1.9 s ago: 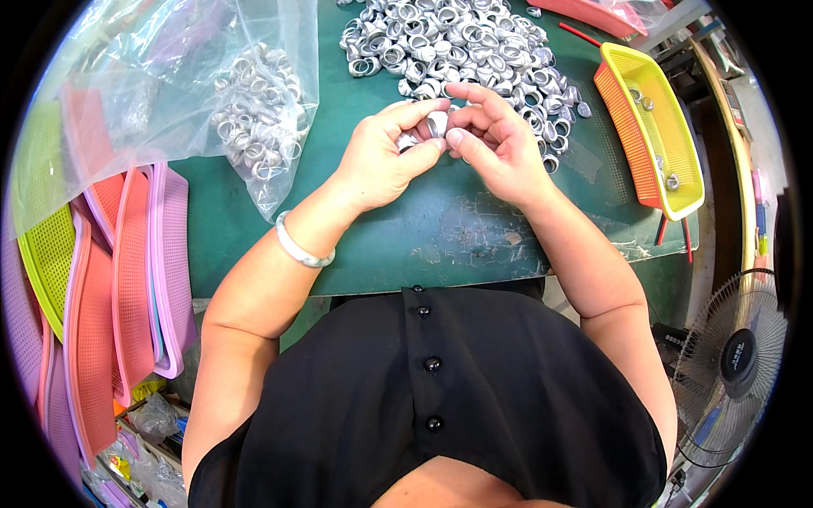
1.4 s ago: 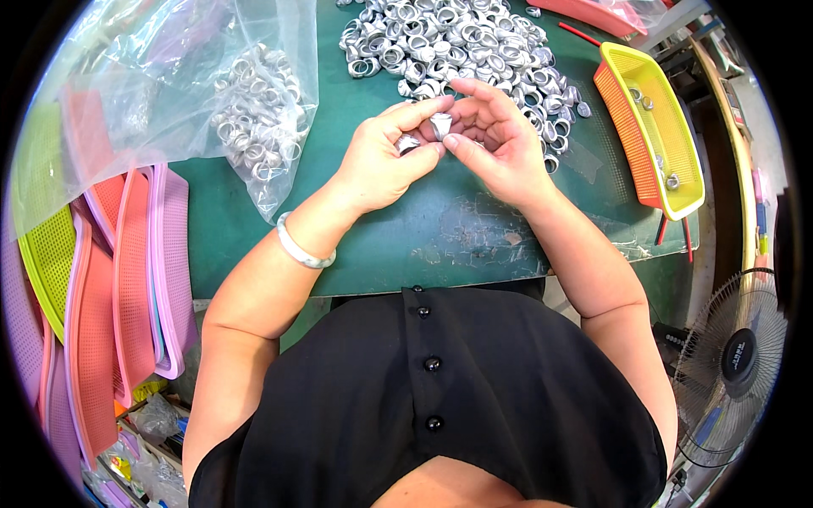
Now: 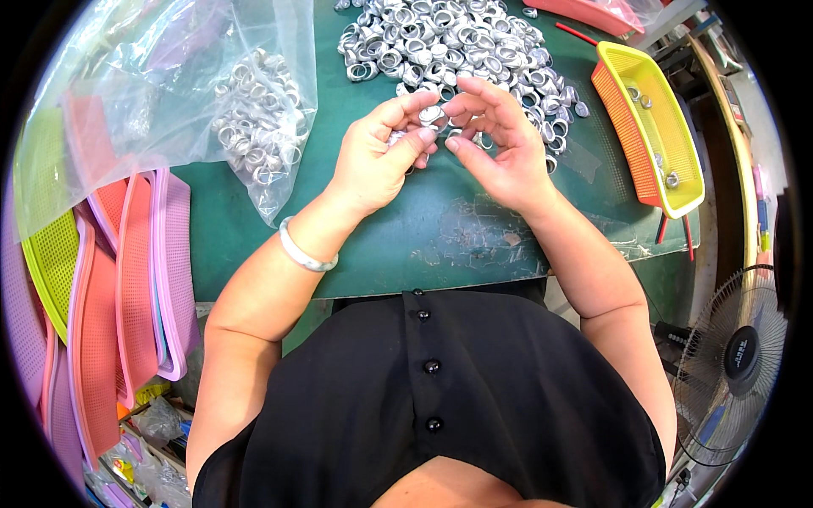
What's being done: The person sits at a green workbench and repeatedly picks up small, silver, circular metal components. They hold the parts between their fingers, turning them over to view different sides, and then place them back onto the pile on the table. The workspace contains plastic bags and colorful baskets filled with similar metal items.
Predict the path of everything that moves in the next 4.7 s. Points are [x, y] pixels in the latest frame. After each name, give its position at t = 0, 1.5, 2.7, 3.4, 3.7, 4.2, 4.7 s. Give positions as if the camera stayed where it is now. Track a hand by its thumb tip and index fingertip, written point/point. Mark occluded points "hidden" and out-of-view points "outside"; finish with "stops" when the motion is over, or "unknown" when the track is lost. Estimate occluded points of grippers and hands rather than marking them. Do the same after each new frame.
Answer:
silver signet ring: [432, 117] [436, 132] [438, 129] [441, 134] [440, 135] stops
small bunch of silver rings: [396, 138] hidden [399, 150] [406, 155] [405, 155] hidden hidden
left hand: [430, 135]/[435, 98] [437, 133]/[439, 146] [442, 142]/[444, 143] [445, 150]/[446, 153] [444, 149]/[445, 152] [437, 145]/[443, 155] [435, 145]/[439, 157]
right hand: [454, 141]/[463, 80] [450, 133]/[435, 105] stops

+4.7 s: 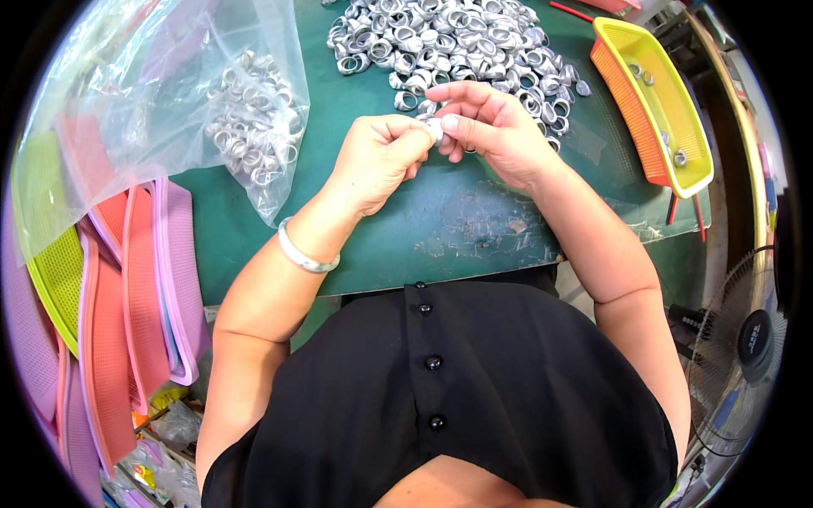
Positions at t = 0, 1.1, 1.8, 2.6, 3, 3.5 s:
left hand: [431, 133]/[436, 145] [436, 134]/[436, 149] [438, 136]/[440, 150] [442, 146]/[444, 140] [436, 145]/[437, 142] [439, 152]/[439, 145]

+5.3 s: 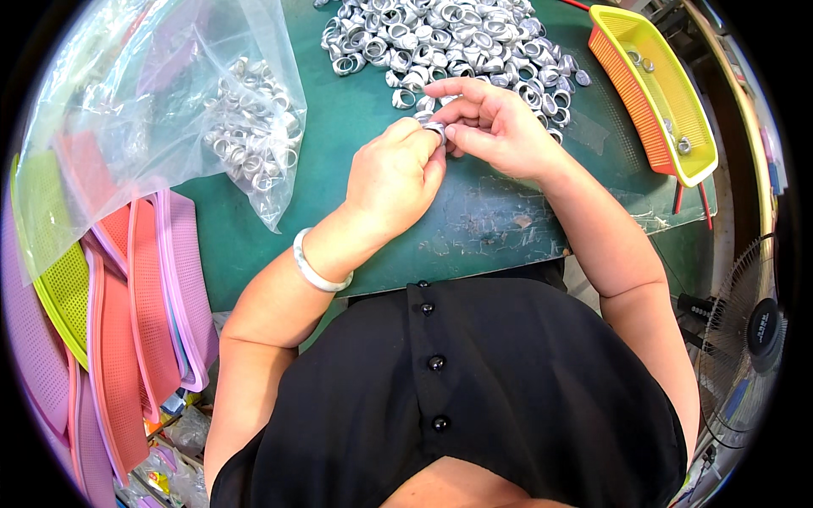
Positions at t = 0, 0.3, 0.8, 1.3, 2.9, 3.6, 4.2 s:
right hand: [449, 131]/[427, 95] [449, 131]/[426, 97] [461, 130]/[428, 95] [453, 131]/[426, 96] [451, 117]/[427, 93] stops

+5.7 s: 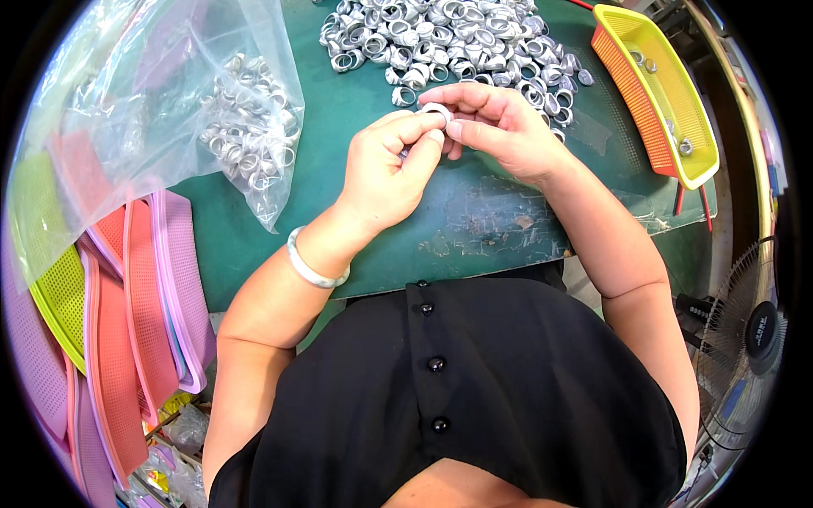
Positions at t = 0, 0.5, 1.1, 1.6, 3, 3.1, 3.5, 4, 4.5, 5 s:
left hand: [435, 137]/[450, 123] [439, 138]/[449, 121] [439, 136]/[445, 127] [430, 122]/[440, 116] [420, 113]/[435, 122] [422, 116]/[436, 122] [430, 125]/[439, 122] stops
right hand: [448, 125]/[422, 102] [453, 131]/[423, 98] [456, 134]/[429, 97] [460, 122]/[442, 76] [456, 130]/[443, 64] [457, 130]/[441, 66] [456, 130]/[439, 75] [454, 136]/[437, 79] [451, 139]/[435, 81] [449, 142]/[431, 83]

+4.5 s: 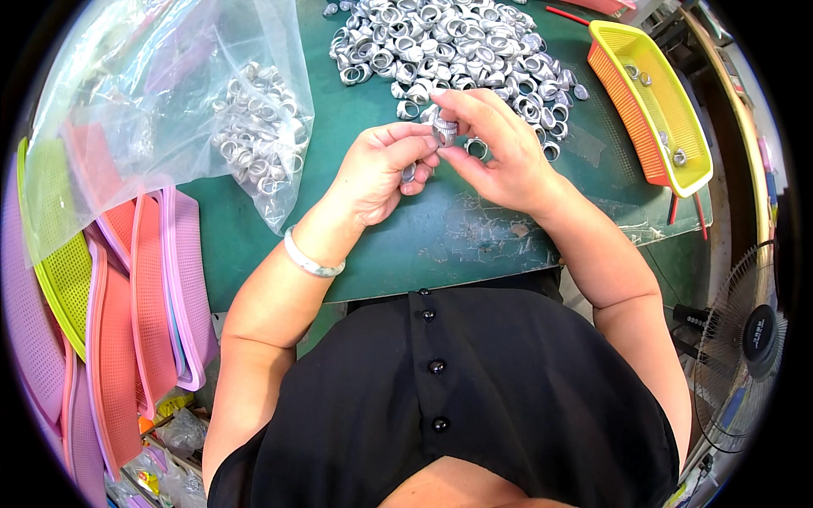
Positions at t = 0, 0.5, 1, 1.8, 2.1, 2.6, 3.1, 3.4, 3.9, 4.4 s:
small bunch of silver rings: [408, 173] [407, 175] [406, 172] [405, 170] [405, 170] [410, 172] [404, 161] [401, 154] [402, 155] [410, 172]
left hand: [429, 140]/[440, 136] [428, 141]/[440, 138] [425, 142]/[434, 139] [427, 131]/[432, 131] [428, 130]/[431, 132] [432, 130]/[441, 125] [440, 140]/[443, 133] [446, 151]/[442, 141] [446, 143]/[437, 111] [427, 130]/[445, 119]
right hand: [451, 151]/[437, 95] [449, 153]/[433, 97] [446, 149]/[441, 85] [450, 137]/[445, 77] [449, 136]/[443, 78] [451, 139]/[438, 81] [449, 146]/[441, 84] [457, 148]/[449, 77] [453, 145]/[464, 70] [452, 139]/[459, 72]

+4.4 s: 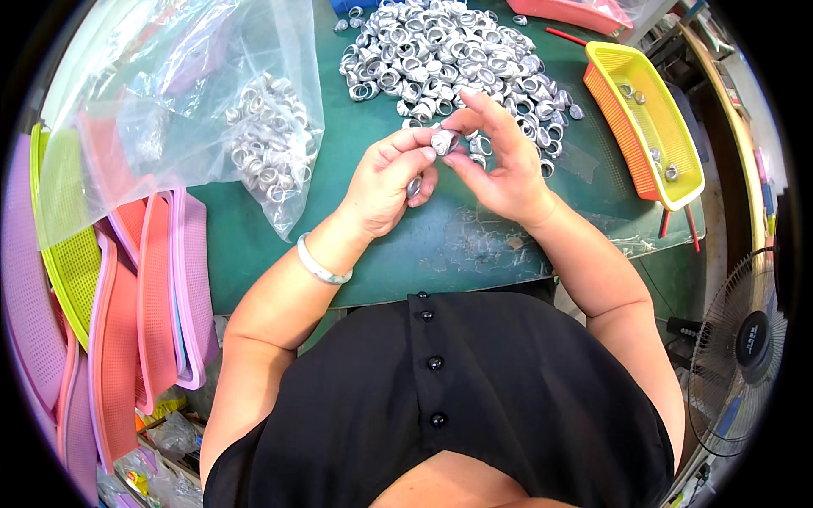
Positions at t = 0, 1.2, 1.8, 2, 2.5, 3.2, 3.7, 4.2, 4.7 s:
left hand: [430, 147]/[447, 137] [430, 142]/[446, 125] [431, 144]/[450, 128] [426, 141]/[450, 128] [419, 133]/[445, 138] [417, 130]/[446, 141] [424, 131]/[443, 148] [427, 135]/[438, 149] [429, 136]/[445, 155]
right hand: [453, 156]/[461, 94] [453, 155]/[456, 98] [452, 156]/[457, 99] [455, 152]/[456, 98] [467, 141]/[457, 97] [464, 144]/[455, 96] [457, 153]/[449, 98] [460, 146]/[454, 95] [459, 146]/[452, 99]

